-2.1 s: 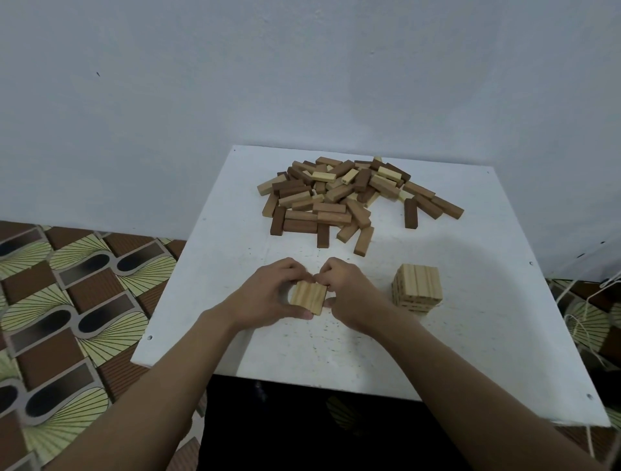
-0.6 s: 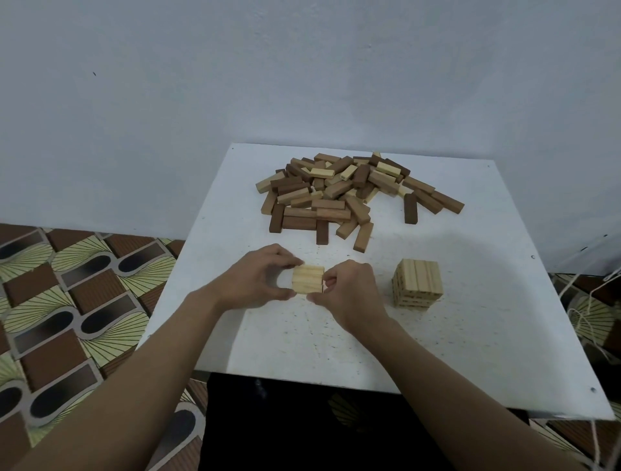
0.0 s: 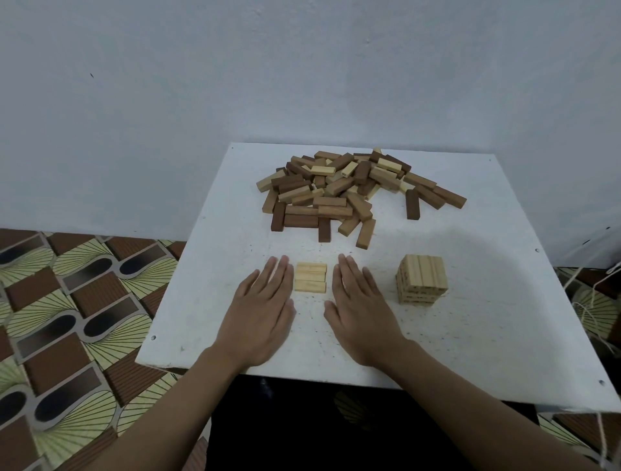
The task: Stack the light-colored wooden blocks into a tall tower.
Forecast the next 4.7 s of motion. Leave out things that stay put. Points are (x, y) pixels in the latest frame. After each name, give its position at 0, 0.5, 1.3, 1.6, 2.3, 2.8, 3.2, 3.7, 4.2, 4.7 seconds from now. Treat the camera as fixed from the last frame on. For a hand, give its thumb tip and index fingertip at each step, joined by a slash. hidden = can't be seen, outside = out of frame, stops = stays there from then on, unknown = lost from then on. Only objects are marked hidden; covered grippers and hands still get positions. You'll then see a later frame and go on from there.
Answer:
row of three light wooden blocks: (310, 278) (311, 277) (311, 277) (312, 276) (307, 269) (390, 237) (429, 260) stops
left hand: (288, 297)/(287, 264) (294, 302)/(291, 267) (307, 291)/(303, 247) (308, 290)/(312, 261) (307, 286)/(308, 257) (392, 254)/(387, 221) (435, 273)/(427, 243) (430, 279)/(424, 248) (428, 281)/(423, 246) (417, 263)/(403, 235)
right hand: (328, 300)/(337, 264) (323, 303)/(334, 273) (306, 295)/(323, 247) (310, 290)/(320, 258) (308, 279)/(319, 253) (392, 252)/(391, 219) (436, 274)/(430, 242) (432, 280)/(428, 247) (440, 287)/(428, 244) (459, 264)/(449, 236)

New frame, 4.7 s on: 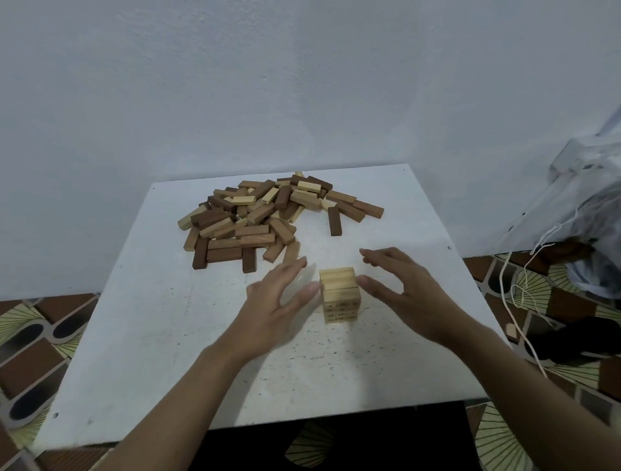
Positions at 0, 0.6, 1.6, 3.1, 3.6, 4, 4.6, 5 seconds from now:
light wooden block: (244, 200) (244, 200) (244, 200) (244, 200) (238, 219) (232, 236) (223, 268) (223, 272)
light wooden block: (270, 195) (270, 195) (270, 195) (270, 195) (270, 195) (262, 200) (249, 210) (259, 284)
left hand: (321, 284)/(314, 256) (318, 306)/(318, 270) (320, 306)/(318, 270) (287, 265)/(298, 241) (244, 206)/(250, 193) (233, 202)/(243, 199) (239, 268)/(226, 260) (219, 258)/(227, 254)
right hand: (360, 278)/(358, 250) (366, 290)/(358, 260) (362, 296)/(358, 260) (372, 255)/(357, 246) (311, 209)/(312, 215) (276, 198)/(268, 189) (246, 212)/(251, 210) (254, 278)/(254, 272)

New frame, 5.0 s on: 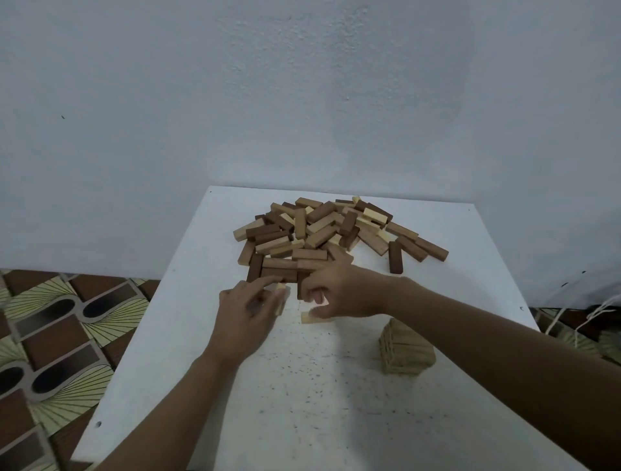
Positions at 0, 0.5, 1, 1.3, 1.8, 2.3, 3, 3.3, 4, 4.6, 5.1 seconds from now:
light wooden block: (282, 299) (284, 303) (290, 296) (292, 300) (287, 319) (270, 339) (269, 331) (269, 333) (271, 338) (275, 340) (344, 307)
light wooden block: (315, 317) (316, 315) (314, 317) (308, 316) (297, 326) (293, 331) (286, 334) (287, 333) (282, 337) (286, 340) (358, 308)
light wooden block: (375, 216) (373, 214) (366, 211) (341, 235) (314, 341) (302, 340) (305, 333) (301, 334) (294, 336) (298, 341) (374, 310)
left hand: (282, 285)/(287, 280) (309, 324)/(302, 292) (301, 325)/(306, 306) (298, 324)/(301, 308) (297, 337)/(291, 325) (277, 357)/(271, 310) (288, 351)/(286, 314) (290, 349)/(287, 306) (277, 361)/(280, 317) (281, 366)/(284, 322) (356, 332)/(359, 277)
right hand: (311, 310)/(311, 303) (383, 217)/(385, 218) (366, 206)/(378, 221) (344, 234)/(349, 240) (322, 325)/(311, 325) (305, 353)/(301, 313) (298, 351)/(299, 304) (287, 352)/(291, 309) (281, 357)/(283, 315) (284, 356)/(285, 323) (356, 333)/(352, 285)

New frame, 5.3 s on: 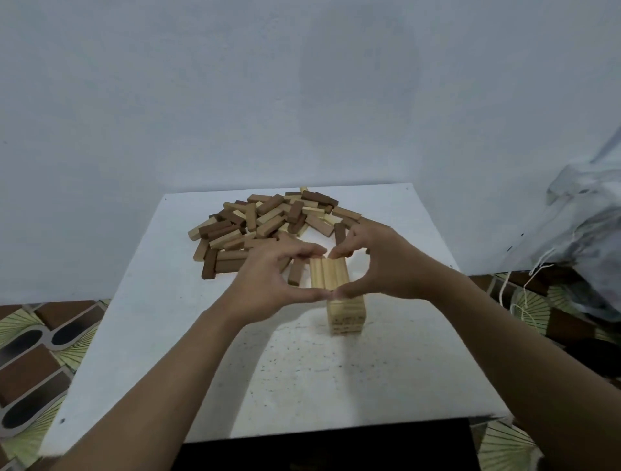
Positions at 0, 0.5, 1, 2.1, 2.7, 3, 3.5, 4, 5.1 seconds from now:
light wooden block: (317, 274) (334, 291) (335, 295) stops
light wooden block: (330, 274) (346, 291) (346, 294) stops
light wooden block: (342, 273) (358, 290) (358, 293) stops
left hand: (331, 295)/(325, 251) (347, 311)/(340, 268) (346, 315)/(340, 270) (345, 319)/(341, 282) (346, 318)/(342, 282) (348, 319)/(341, 281) (302, 305)/(316, 284) (353, 337)/(331, 298) (331, 317)/(330, 292)
right hand: (330, 294)/(325, 254) (348, 307)/(340, 271) (350, 310)/(342, 274) (359, 313)/(353, 277) (358, 312)/(353, 278) (358, 313)/(352, 276) (383, 308)/(372, 280) (373, 322)/(363, 293) (371, 327)/(363, 294)

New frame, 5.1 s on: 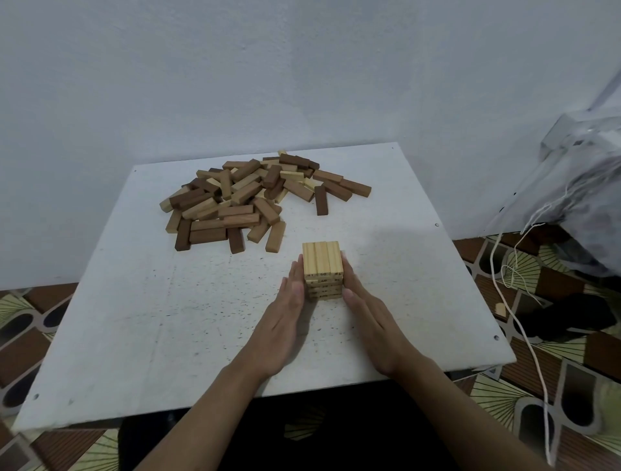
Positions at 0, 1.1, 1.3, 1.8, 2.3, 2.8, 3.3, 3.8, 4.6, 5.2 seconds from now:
left hand: (303, 279)/(306, 256) (319, 294)/(312, 253) (319, 292)/(312, 252) (320, 287)/(317, 246) (322, 287)/(315, 243) (324, 288)/(316, 248) (315, 286)/(309, 244) (317, 285)/(310, 245) (319, 280)/(314, 242) (307, 263)/(304, 232)
right hand: (346, 288)/(340, 256) (330, 288)/(328, 248) (330, 288)/(330, 247) (330, 286)/(329, 246) (329, 285)/(326, 246) (330, 285)/(325, 247) (332, 285)/(327, 247) (332, 283)/(326, 247) (332, 276)/(325, 241) (339, 247)/(332, 228)

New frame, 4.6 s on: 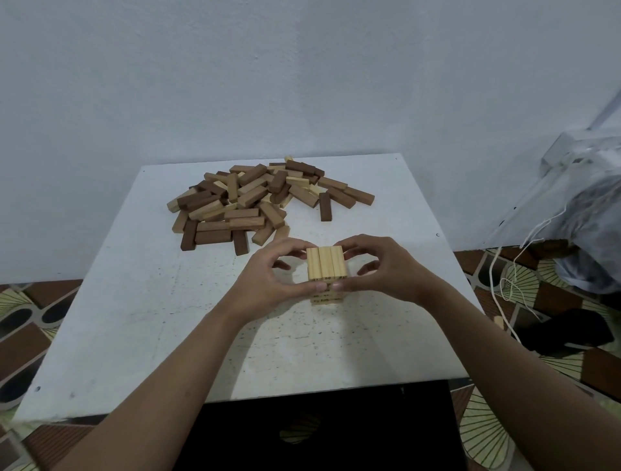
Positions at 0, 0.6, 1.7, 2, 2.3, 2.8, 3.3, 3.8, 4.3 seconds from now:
light wooden block: hidden hidden hidden hidden hidden hidden hidden (262, 186) (222, 246)
light wooden block: hidden hidden hidden hidden hidden hidden (270, 177) (272, 174) (250, 255)
left hand: (323, 284)/(318, 246) (312, 267)/(309, 237) (237, 213)/(241, 193) (239, 214)/(244, 193) (250, 215)/(252, 206) (235, 212)/(249, 191) (254, 193)/(260, 190) (244, 178)/(250, 177) (213, 239)/(212, 241)
right hand: (335, 280)/(329, 246) (343, 253)/(336, 234) (283, 209)/(279, 201) (266, 199)/(259, 183) (279, 203)/(274, 192) (276, 196)/(271, 190) (272, 199)/(269, 190) (277, 173)/(272, 164) (252, 247)/(242, 251)

